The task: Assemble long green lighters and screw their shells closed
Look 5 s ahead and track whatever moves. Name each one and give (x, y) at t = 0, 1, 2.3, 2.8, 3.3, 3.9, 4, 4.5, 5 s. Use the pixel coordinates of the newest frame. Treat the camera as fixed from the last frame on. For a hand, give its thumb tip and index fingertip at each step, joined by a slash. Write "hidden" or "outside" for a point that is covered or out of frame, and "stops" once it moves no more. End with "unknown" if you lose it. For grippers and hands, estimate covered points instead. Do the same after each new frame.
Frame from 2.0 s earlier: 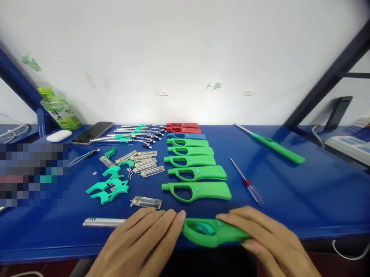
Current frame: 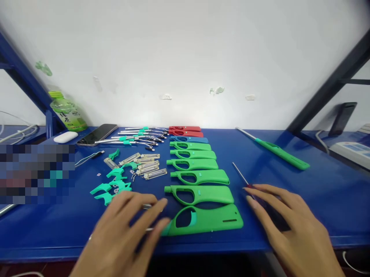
long green lighter with metal nozzle: (185, 222) (185, 222) (185, 222) (185, 222) (185, 222) (196, 220) stops
screwdriver with red and clear handle: (249, 187) (250, 189) (251, 190) (274, 189) (343, 187) (325, 179) stops
left hand: (157, 214)/(169, 202) (130, 176)/(133, 182) (130, 176)/(133, 182) unknown
right hand: (254, 202)/(247, 191) (260, 200)/(252, 194) (262, 206)/(252, 198) unknown

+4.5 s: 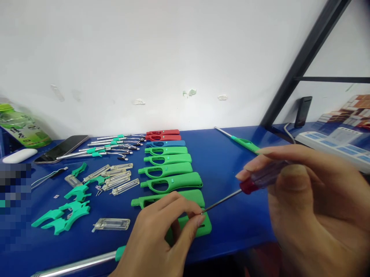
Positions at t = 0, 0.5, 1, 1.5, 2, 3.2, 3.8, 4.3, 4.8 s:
long green lighter with metal nozzle: (172, 231) (172, 233) (173, 235) (173, 235) (168, 235) (158, 235) stops
screwdriver with red and clear handle: (248, 186) (249, 187) (260, 186) (264, 204) (242, 201) (216, 196) (212, 198) (212, 208) (213, 200)
tiny screw: (202, 212) (204, 214) (209, 218) (209, 218) (208, 217) hidden hidden hidden hidden
left hand: (198, 213)/(202, 226) (201, 213)/(206, 223) (204, 216)/(212, 229) (204, 214)/(211, 225) (199, 214)/(209, 220) (189, 236)/(201, 215) (190, 237)/(203, 220) (189, 238)/(203, 224) (190, 240)/(201, 218)
right hand: (271, 159)/(258, 153) (278, 160)/(259, 151) (296, 158)/(275, 142) (313, 197)/(306, 171) (258, 192)/(243, 186) (210, 191)/(195, 174) (208, 196)/(203, 183) (210, 200)/(185, 188) (216, 190)/(196, 178)

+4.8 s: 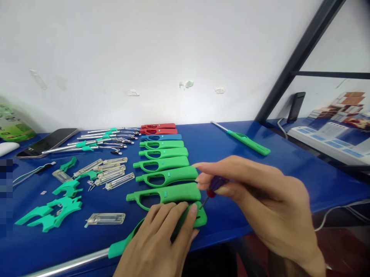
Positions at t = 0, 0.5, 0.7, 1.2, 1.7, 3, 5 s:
screwdriver with red and clear handle: (211, 192) (212, 188) (211, 193) (211, 189) (210, 193) (211, 196) (225, 179)
left hand: (187, 231)/(197, 210) (185, 229)/(196, 210) (187, 230)/(198, 211) (186, 227)/(197, 209) (186, 229)/(197, 209) (185, 228)/(198, 215) (192, 227)/(206, 195)
right hand: (213, 182)/(194, 170) (203, 179)/(196, 164) (212, 182)/(193, 166) (196, 194)/(193, 176) (214, 183)/(189, 170) (213, 199)/(198, 182) (224, 226)/(219, 225)

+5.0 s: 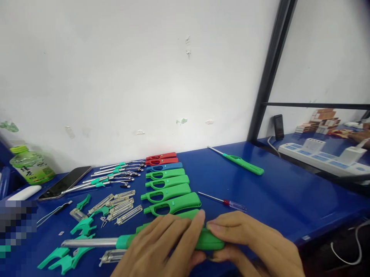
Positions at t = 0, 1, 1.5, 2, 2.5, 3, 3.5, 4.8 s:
long green lighter with metal nozzle: (168, 239) (241, 165) (227, 165) stops
green lighter shell cover half: (179, 216) (179, 216) (179, 216) (177, 228) (178, 232) (178, 237) (175, 243) (174, 240)
green lighter shell base half: hidden hidden (178, 228) (179, 231) (180, 234) (180, 238) (178, 245) (177, 240)
right hand: (218, 241)/(212, 238) (265, 177)/(259, 169) (230, 176)/(227, 172) (187, 233)/(185, 218) (190, 232)/(182, 214) (191, 237)/(184, 223) (166, 267)/(161, 243) (173, 265)/(167, 223)

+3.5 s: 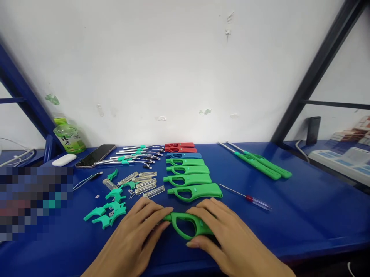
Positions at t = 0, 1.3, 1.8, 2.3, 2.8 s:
green lighter shell cover half: (197, 224) (195, 221) (194, 218) (195, 212) (195, 222)
green lighter shell base half: (197, 226) (195, 222) (194, 222) (194, 218) (192, 227)
left hand: (166, 222)/(177, 211) (161, 218)/(166, 212) (159, 218)/(166, 211) (165, 219)/(164, 200) (179, 205)/(185, 208)
right hand: (190, 241)/(185, 221) (196, 241)/(190, 204) (203, 225)/(201, 222) (205, 226)/(194, 209) (189, 239)/(181, 203)

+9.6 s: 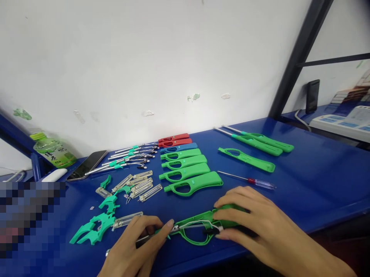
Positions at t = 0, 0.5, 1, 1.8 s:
metal nozzle tube with teal collar and wires: hidden (157, 233) (160, 232) (163, 225)
right hand: (218, 236)/(212, 226) (219, 221)/(213, 222) (217, 226)/(212, 225) (216, 228)/(212, 227)

